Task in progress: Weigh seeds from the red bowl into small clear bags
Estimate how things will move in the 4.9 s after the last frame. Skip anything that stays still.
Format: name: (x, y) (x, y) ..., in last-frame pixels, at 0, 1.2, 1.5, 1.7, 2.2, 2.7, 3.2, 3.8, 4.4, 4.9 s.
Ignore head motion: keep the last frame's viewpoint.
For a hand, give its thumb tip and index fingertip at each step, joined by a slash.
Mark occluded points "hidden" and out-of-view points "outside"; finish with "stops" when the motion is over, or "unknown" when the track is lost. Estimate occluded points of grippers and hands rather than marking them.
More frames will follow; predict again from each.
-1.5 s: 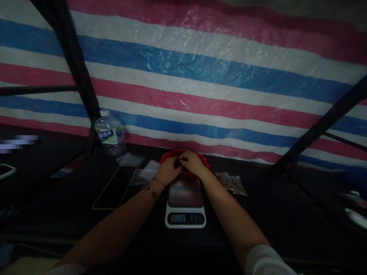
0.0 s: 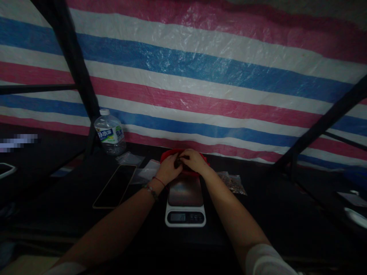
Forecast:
small clear measuring cup: (178, 162) (184, 188) (184, 188) (184, 188) (184, 188) (184, 188) (185, 182) (188, 157) (187, 156) (180, 182)
small clear zip bag: hidden (152, 169) (153, 170) (152, 168) (179, 161) (175, 161) (173, 160) (177, 163) (173, 160) (161, 153)
left hand: (180, 166)/(180, 154) (156, 181)/(160, 165) (154, 184)/(157, 168) (156, 177)/(159, 163) (185, 167)/(187, 151) (178, 167)/(181, 153) (179, 167)/(176, 152) (183, 169)/(181, 157) (178, 162)/(176, 155) (166, 153)/(162, 147)
right hand: (182, 158)/(179, 159) (187, 158)/(183, 159) (187, 167)/(184, 170) (188, 165)/(185, 166) (184, 161)/(181, 164) (187, 167)/(183, 162) (189, 189)/(181, 183) (187, 164)/(183, 151) (190, 162)/(183, 152) (180, 182)/(175, 171)

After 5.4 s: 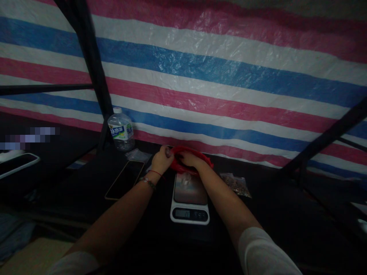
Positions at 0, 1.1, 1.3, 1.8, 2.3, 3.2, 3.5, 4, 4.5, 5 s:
small clear measuring cup: (186, 180) (186, 180) (186, 180) (184, 167) (183, 164) (182, 159) (183, 160) stops
small clear zip bag: (169, 152) (172, 156) (172, 168) (172, 174) (173, 181) stops
left hand: (172, 155)/(169, 151) (175, 159)/(176, 149) (175, 178)/(180, 167) (187, 174)/(188, 169) unknown
right hand: (180, 159)/(175, 157) (187, 170)/(180, 161) (187, 168)/(182, 165) (190, 166)/(185, 166) (191, 156)/(187, 153) (190, 167)/(188, 163) (192, 165)/(188, 165) (192, 155)/(184, 154) (194, 167)/(192, 165) (189, 157)/(185, 155)

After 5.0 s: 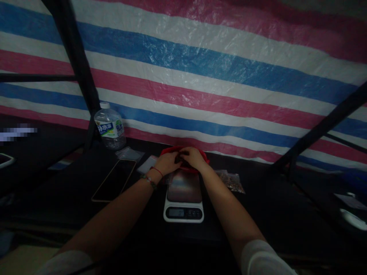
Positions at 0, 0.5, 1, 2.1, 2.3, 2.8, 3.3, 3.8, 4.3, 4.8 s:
small clear measuring cup: (178, 159) (177, 156) (178, 159) (177, 156) (177, 156) (177, 158) (176, 158) (177, 157) (182, 161) (189, 179)
left hand: (181, 162)/(180, 157) (180, 159)/(177, 154) (180, 162)/(179, 156) (179, 158)/(179, 150) (179, 158)/(179, 149) (179, 161)/(180, 153) (179, 160)/(181, 153) (179, 160)/(180, 152) (182, 166)/(184, 160) (180, 176)/(186, 165)
right hand: (184, 154)/(179, 152) (184, 164)/(179, 161) (183, 155)/(178, 151) (185, 155)/(181, 152) (184, 163)/(180, 160) (184, 153)/(179, 151) (182, 154)/(177, 152) (183, 154)/(178, 153) (190, 148)/(184, 146) (187, 151)/(182, 151)

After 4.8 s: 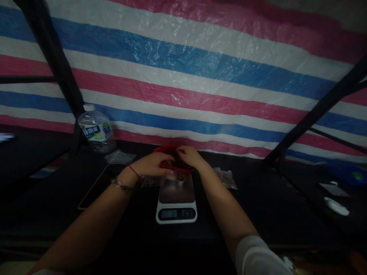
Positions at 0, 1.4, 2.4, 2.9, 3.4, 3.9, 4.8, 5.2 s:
small clear measuring cup: (181, 180) (181, 180) (181, 177) (181, 156) (176, 157) (175, 155) (174, 183) (174, 183)
small clear zip bag: (151, 182) (172, 163) (161, 158) (165, 163) (165, 163) (163, 162) (160, 167) (165, 158)
left hand: (172, 177)/(178, 166) (177, 167)/(178, 152) (168, 160)/(163, 154) (173, 166)/(170, 158) (174, 166)/(170, 158) (172, 163)/(168, 157) (163, 157)/(171, 157) (171, 160)/(171, 157)
right hand: (179, 152)/(174, 152) (173, 164)/(173, 163) (187, 185)/(177, 177) (180, 161)/(178, 153) (176, 162)/(173, 153) (177, 160)/(171, 149) (170, 162)/(167, 161) (173, 155)/(172, 148)

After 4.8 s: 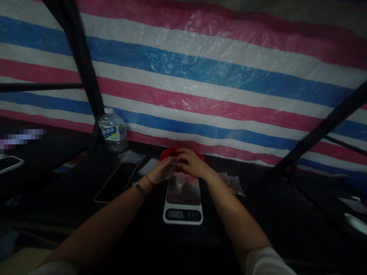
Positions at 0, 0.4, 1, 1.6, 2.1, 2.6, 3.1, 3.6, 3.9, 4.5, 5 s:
small clear zip bag: (170, 167) (175, 159) (177, 164) (178, 164) (176, 166) (178, 165) (181, 161) (216, 165) (216, 182) stops
left hand: (171, 158)/(179, 159) (179, 162)/(179, 159) (177, 159)/(177, 158) (174, 157)/(172, 158) (174, 157)/(174, 159) (176, 160)/(176, 160) (173, 157)/(174, 157) (156, 149)/(162, 158) (155, 147)/(156, 154) unknown
right hand: (178, 163)/(175, 162) (181, 157)/(180, 150) (180, 158)/(179, 160) (184, 157)/(184, 158) (181, 159)/(181, 161) (179, 161)/(178, 161) (183, 155)/(183, 156) (221, 159)/(222, 164) (219, 171)/(220, 169) (210, 161)/(203, 159) (193, 163)/(187, 161)

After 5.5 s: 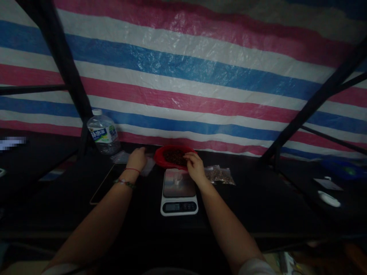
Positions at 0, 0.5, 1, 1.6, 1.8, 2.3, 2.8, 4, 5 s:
small clear zip bag: (148, 163) (175, 163) (180, 160) (180, 157) (177, 157) (175, 160) (175, 161) (175, 164) (159, 164)
left hand: (144, 155)/(146, 152) (172, 161)/(180, 157) (177, 163)/(178, 161) (178, 165)/(180, 164) (178, 164)/(180, 165) (177, 163)/(177, 167) (176, 162)/(175, 166) (178, 170)/(181, 154) (165, 171)/(164, 168)
right hand: (190, 162)/(182, 158) (176, 166)/(174, 161) (183, 160)/(181, 161) (178, 162)/(179, 165) (178, 163)/(179, 165) (178, 165)/(176, 168) (181, 163)/(180, 167) (176, 166)/(173, 159) (175, 159)/(170, 157)

